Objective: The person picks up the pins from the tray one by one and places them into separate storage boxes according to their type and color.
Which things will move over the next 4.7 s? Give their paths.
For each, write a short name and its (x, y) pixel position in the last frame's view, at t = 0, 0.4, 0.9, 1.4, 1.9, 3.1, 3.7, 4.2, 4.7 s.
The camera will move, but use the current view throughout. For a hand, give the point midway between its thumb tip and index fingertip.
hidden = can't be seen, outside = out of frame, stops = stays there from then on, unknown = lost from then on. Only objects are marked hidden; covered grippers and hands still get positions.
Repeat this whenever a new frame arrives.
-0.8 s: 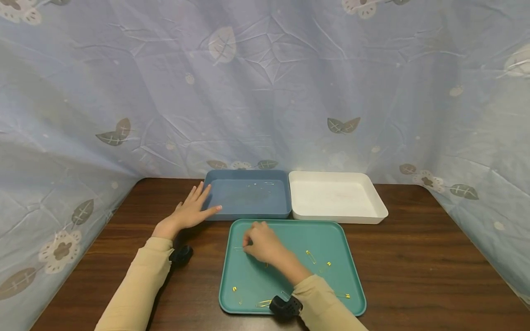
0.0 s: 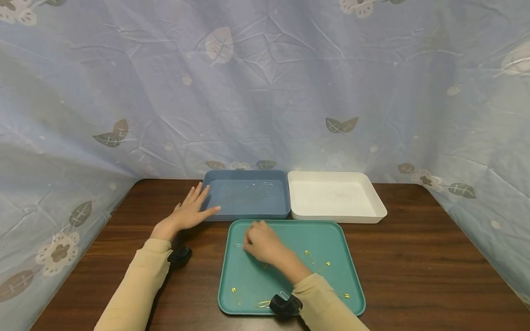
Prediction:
silver safety pin: (242, 246) (242, 235) (247, 219) (251, 204) (254, 193) hidden (253, 195) stops
right hand: (246, 247) (245, 236) (249, 225) (255, 207) (258, 195) (254, 187) (260, 190) (269, 191) (279, 202)

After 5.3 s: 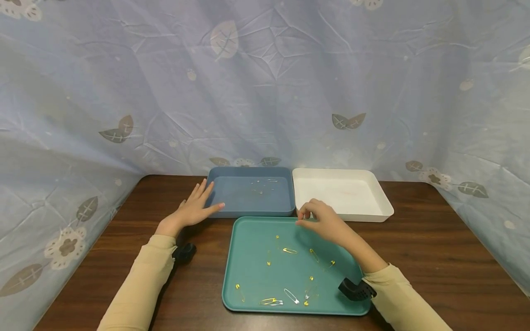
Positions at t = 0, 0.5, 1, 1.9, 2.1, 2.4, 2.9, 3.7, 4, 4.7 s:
silver safety pin: (311, 292) (311, 292) (311, 292) (310, 291) (310, 291) (310, 290) (309, 279) (302, 251) (295, 239) (279, 213)
right hand: (297, 222) (307, 242) (316, 268) (314, 286) (314, 286) (316, 286) (317, 277) (308, 249) (299, 238) (283, 211)

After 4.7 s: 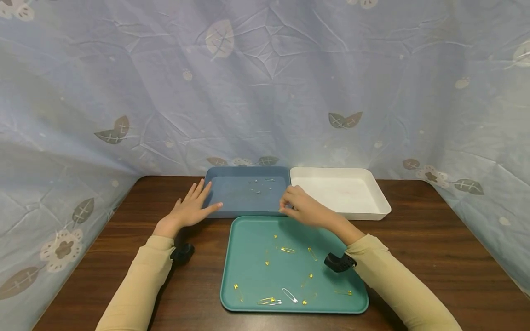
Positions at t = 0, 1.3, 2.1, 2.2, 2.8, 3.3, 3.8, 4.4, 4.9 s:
silver safety pin: (277, 212) (273, 188) (280, 202) stops
right hand: (280, 211) (278, 187) (279, 193) (279, 195) (278, 217) (280, 243) (283, 270) (286, 290) (289, 291)

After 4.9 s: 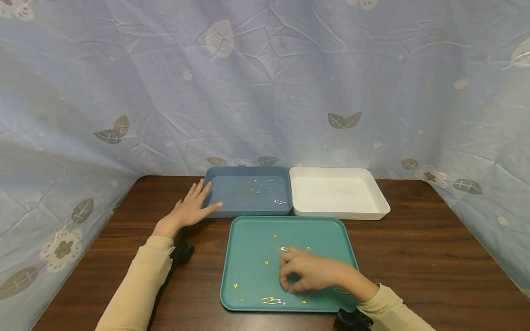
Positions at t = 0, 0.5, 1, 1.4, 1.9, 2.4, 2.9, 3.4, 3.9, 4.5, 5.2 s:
silver safety pin: (289, 291) (289, 290) (285, 278) (280, 265) (276, 245) (275, 223) (278, 203) (280, 190) stops
right hand: (288, 291) (290, 290) (285, 276) (280, 263) (276, 243) (275, 221) (278, 202) (282, 189) (283, 184) stops

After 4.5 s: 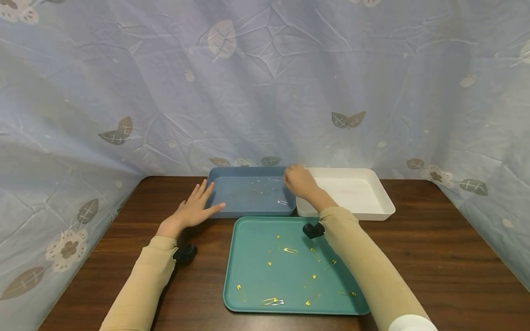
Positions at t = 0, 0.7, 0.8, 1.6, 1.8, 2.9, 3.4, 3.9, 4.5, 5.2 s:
silver safety pin: (278, 303) (278, 303) (278, 303) (278, 303) (278, 303) (278, 303) (278, 303) (278, 299) (284, 293) (295, 284)
gold safety pin: (270, 300) (270, 300) (270, 300) (270, 300) (270, 300) (270, 300) (270, 300) (270, 302) (276, 296) (285, 287)
right hand: (286, 179) (288, 182) (288, 183) (288, 203) (287, 209) (279, 263) (280, 297) (281, 299) (289, 289) (302, 283)

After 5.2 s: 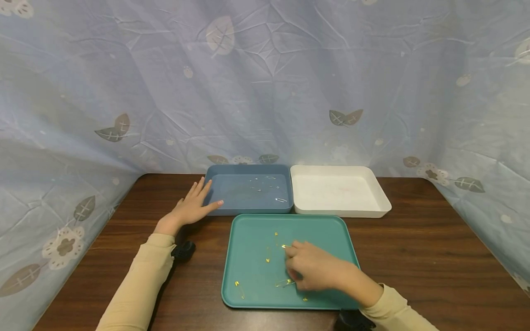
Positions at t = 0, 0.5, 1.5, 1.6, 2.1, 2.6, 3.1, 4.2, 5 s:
silver safety pin: (292, 280) (291, 272) (275, 237) (273, 232) (263, 212) (256, 196) (249, 188) (241, 181) (245, 182)
right hand: (300, 279) (291, 270) (276, 231) (274, 227) (265, 208) (256, 193) (250, 185) (241, 180) (252, 184)

